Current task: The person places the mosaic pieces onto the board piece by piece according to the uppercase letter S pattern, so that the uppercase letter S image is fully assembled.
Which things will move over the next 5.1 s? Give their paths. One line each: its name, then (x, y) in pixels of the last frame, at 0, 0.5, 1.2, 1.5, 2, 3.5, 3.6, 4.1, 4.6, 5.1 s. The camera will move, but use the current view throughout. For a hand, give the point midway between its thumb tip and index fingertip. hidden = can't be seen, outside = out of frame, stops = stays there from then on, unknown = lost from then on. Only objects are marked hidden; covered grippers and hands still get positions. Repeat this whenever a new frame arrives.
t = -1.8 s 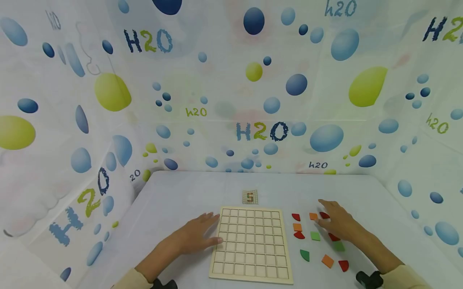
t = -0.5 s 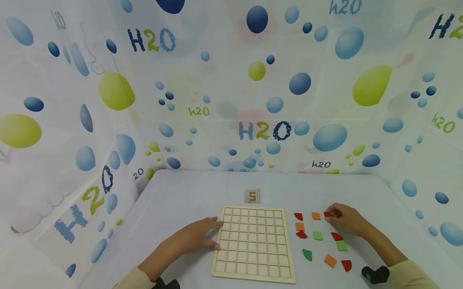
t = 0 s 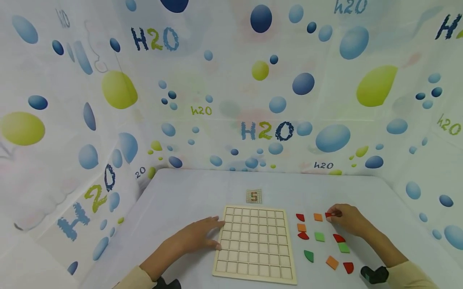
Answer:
red quarter-circle mosaic piece: (329, 214) (327, 213) (301, 209) (291, 211) (270, 216) (262, 221) stops
right hand: (323, 218) (319, 215) (294, 213) (283, 215) (264, 218) (256, 224) (256, 224) (268, 219) (302, 210) (311, 215)

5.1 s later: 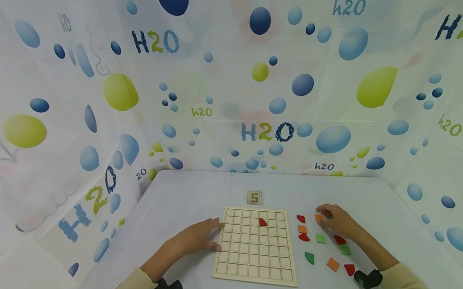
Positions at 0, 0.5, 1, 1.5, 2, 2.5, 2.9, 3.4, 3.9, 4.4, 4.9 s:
orange square mosaic piece: (319, 218) (318, 218) (317, 217) (304, 214) (278, 217) (261, 219) (256, 220) stops
right hand: (312, 216) (310, 218) (309, 217) (296, 213) (271, 217) (253, 218) (248, 219) (246, 222) (246, 224) (263, 212) (288, 210)

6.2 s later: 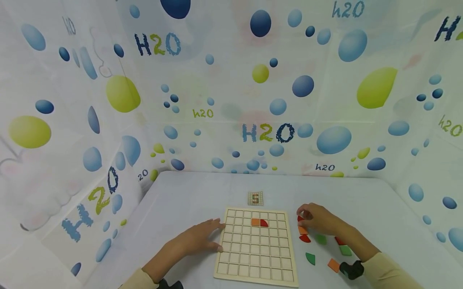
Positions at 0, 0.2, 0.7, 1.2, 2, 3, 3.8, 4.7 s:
red quarter-circle mosaic piece: (300, 218) (300, 219) (299, 221) (299, 221) (293, 215) (258, 216) (247, 219) (246, 221)
right hand: (292, 221) (293, 222) (292, 223) (292, 224) (286, 219) (252, 218) (240, 222) (241, 225)

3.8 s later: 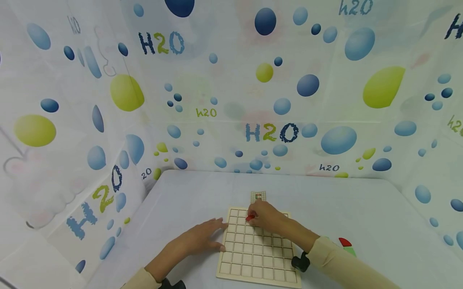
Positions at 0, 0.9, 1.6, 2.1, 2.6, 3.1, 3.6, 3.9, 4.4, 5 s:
right hand: (243, 221) (244, 225) (243, 224) (246, 220) (285, 214) (301, 228) (299, 229) stops

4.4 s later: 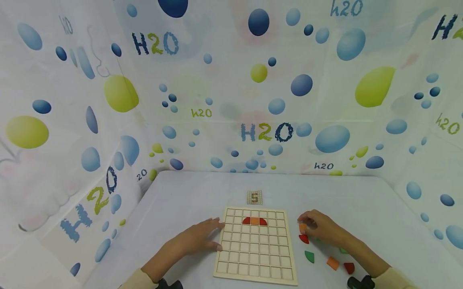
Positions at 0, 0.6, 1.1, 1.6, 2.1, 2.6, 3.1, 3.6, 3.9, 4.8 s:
orange square mosaic piece: (302, 227) (301, 226) (287, 220) (261, 222) (246, 227) stops
right hand: (295, 227) (292, 227) (278, 219) (253, 222) (239, 229) (238, 232) (238, 232) (238, 233) (245, 227) (300, 227)

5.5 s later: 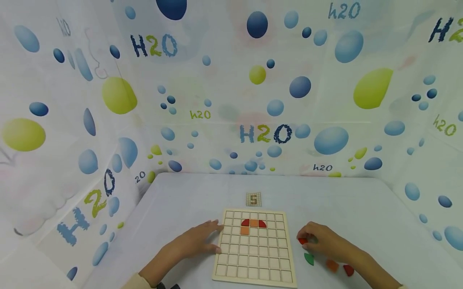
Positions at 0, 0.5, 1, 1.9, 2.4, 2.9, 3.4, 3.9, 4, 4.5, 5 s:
red quarter-circle mosaic piece: (303, 240) (303, 239) (290, 231) (244, 238) stops
right hand: (294, 244) (293, 243) (280, 234) (237, 243) (237, 244) (237, 243) (238, 241) (240, 242) (240, 241) (261, 232) (305, 228)

